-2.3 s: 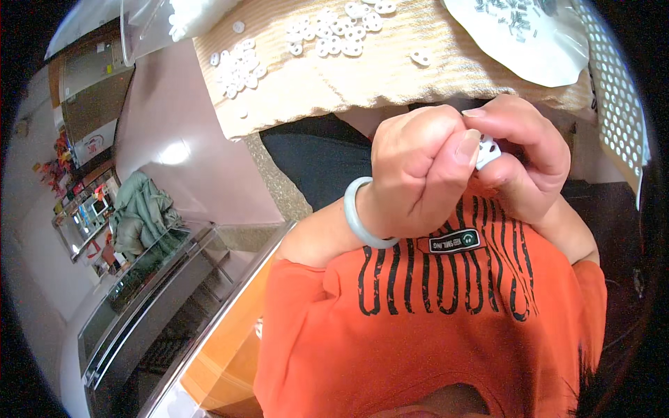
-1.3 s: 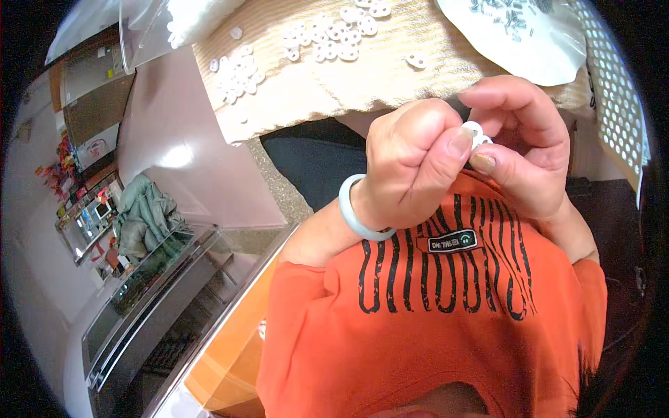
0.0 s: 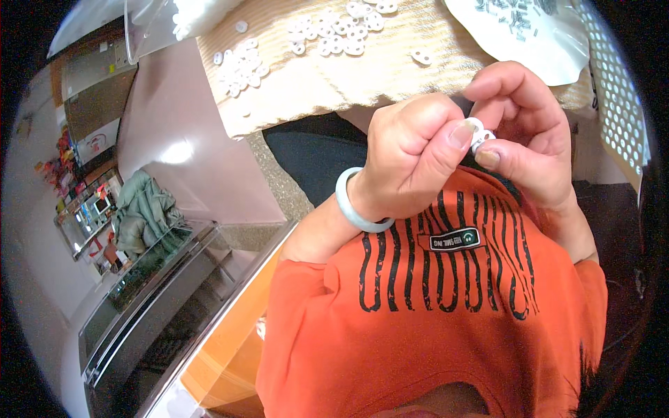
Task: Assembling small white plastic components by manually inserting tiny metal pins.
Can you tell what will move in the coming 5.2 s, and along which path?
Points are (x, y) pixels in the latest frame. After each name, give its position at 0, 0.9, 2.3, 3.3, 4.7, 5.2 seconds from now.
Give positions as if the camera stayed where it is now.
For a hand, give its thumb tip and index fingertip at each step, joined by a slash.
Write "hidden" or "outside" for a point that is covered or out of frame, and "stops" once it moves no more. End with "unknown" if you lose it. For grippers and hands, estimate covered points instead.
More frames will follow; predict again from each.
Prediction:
white two-hole plastic housing: (480, 136) (479, 137) (474, 141) (480, 133) (483, 155) (483, 149)
left hand: (469, 130)/(458, 143) (472, 133)/(456, 145) (464, 126)/(462, 144) (467, 123)/(468, 137) (463, 162)/(470, 144) (457, 137)/(471, 153)
right hand: (483, 155)/(466, 87) (485, 152)/(475, 98) (476, 155)/(466, 117) (482, 154)/(469, 109) (469, 174)/(476, 139) (471, 173)/(471, 131)

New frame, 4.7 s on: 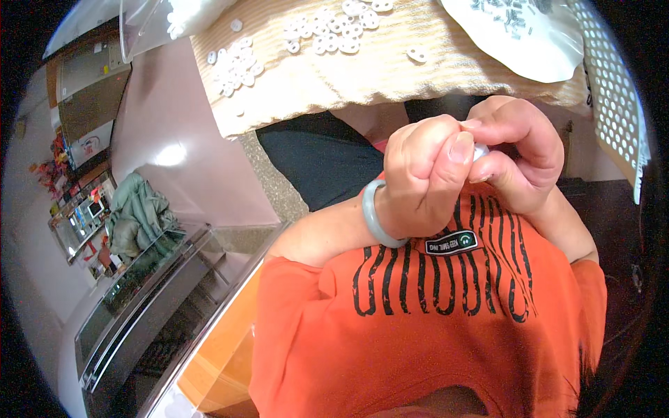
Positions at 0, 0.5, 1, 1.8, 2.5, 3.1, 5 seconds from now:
white two-hole plastic housing: (480, 152) (480, 146) (472, 91) hidden hidden hidden hidden
left hand: (460, 159)/(466, 141) (453, 133)/(467, 150) (452, 77)/(463, 96) (370, 2)/(366, 8) (357, 56)/(350, 47) (373, 35)/(363, 30) (408, 95)/(401, 83)
right hand: (466, 170)/(473, 136) (468, 169)/(467, 127) (482, 83)/(465, 74) (432, 143)/(438, 121) (416, 133)/(420, 116) (406, 132)/(411, 118) (422, 95)/(415, 100)

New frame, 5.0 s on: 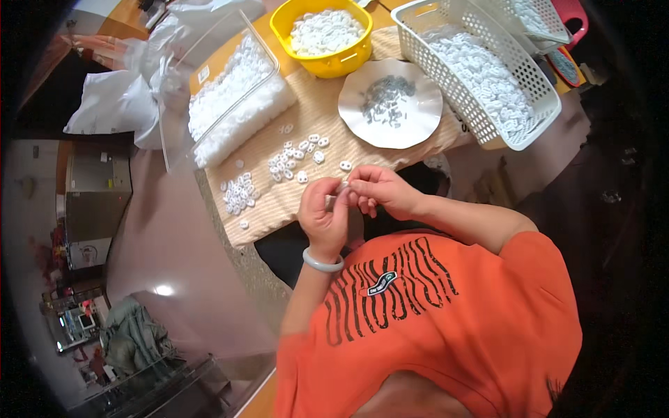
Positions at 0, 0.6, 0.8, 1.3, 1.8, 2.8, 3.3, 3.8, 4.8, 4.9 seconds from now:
white two-hole plastic housing: (344, 186) (364, 190) (371, 203) hidden hidden hidden hidden hidden hidden hidden
left hand: (343, 189)/(337, 183) (358, 198)/(354, 186) (363, 208)/(359, 198) (363, 205)/(359, 198) (355, 191)/(352, 176) (324, 173)/(319, 169) (285, 176)/(279, 173) (288, 156)/(283, 155) (290, 145)/(289, 143) (295, 145)/(294, 142)
right hand: (351, 187)/(350, 192) (369, 191)/(358, 187) (376, 207)/(363, 199) (362, 189)/(365, 190) (355, 180)/(352, 182) (400, 111)/(400, 102) (401, 97)/(398, 94) (398, 99)/(398, 97) (396, 102)/(394, 97) (395, 103)/(393, 98)

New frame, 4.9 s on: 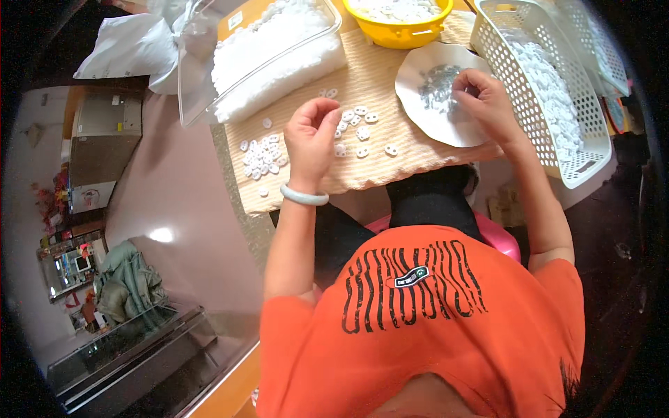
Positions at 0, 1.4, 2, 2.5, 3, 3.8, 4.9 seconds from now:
tiny metal pin: hidden (417, 141) (421, 139) (422, 149) (417, 154) hidden hidden
left hand: (340, 113)/(339, 110) (411, 148)/(407, 149) (415, 144)/(416, 143) (414, 151)/(412, 151) (414, 160)/(411, 157) (406, 169)/(405, 168) (361, 153)/(358, 147)
right hand: (459, 94)/(458, 88) (428, 146)/(427, 138) (434, 141)/(434, 123) (428, 149)/(423, 113) (425, 150)/(417, 117) (413, 164)/(402, 138) (335, 92)/(336, 91)

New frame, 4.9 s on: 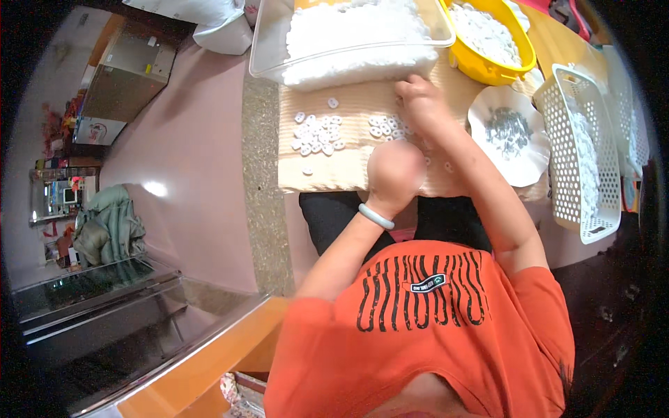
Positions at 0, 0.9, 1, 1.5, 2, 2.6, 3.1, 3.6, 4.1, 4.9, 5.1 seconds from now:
small white plastic insert: hidden (420, 156) (422, 163) (443, 176) (465, 203) (458, 208) stops
left hand: (417, 160)/(417, 154) (423, 165)/(416, 152) (423, 170)/(417, 157) (444, 192)/(442, 184) (419, 155)/(416, 153) (435, 175)/(434, 171) (426, 149)/(424, 143) (411, 141)/(408, 137) (408, 129)/(405, 128) (434, 155)/(432, 153) (449, 140)/(446, 134)
right hand: (405, 96)/(405, 95) (428, 150)/(424, 153) (433, 157)/(427, 161) (451, 177)/(447, 182) (464, 203)/(467, 202) (453, 211)/(455, 210) unknown

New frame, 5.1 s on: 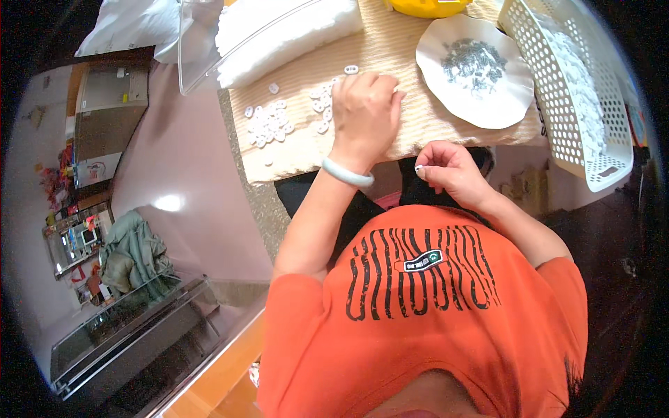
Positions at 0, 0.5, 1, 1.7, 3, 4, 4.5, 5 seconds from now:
small white plastic insert: (419, 168) (414, 181) (414, 180) hidden hidden (435, 158) (442, 221) (431, 215)
left hand: (402, 94)/(397, 89) (473, 68)/(471, 68) (473, 67)/(465, 64) (470, 71)/(466, 68) (436, 118)/(435, 117) (410, 145)/(416, 150) (402, 221)/(420, 210) (407, 224)/(415, 214)
right hand: (421, 171)/(423, 169) (416, 184)/(418, 181) (418, 181)/(418, 178) (416, 175)/(415, 171) (419, 165)/(418, 161) (444, 161)/(444, 144) (449, 230)/(462, 207) (440, 221)/(449, 208)

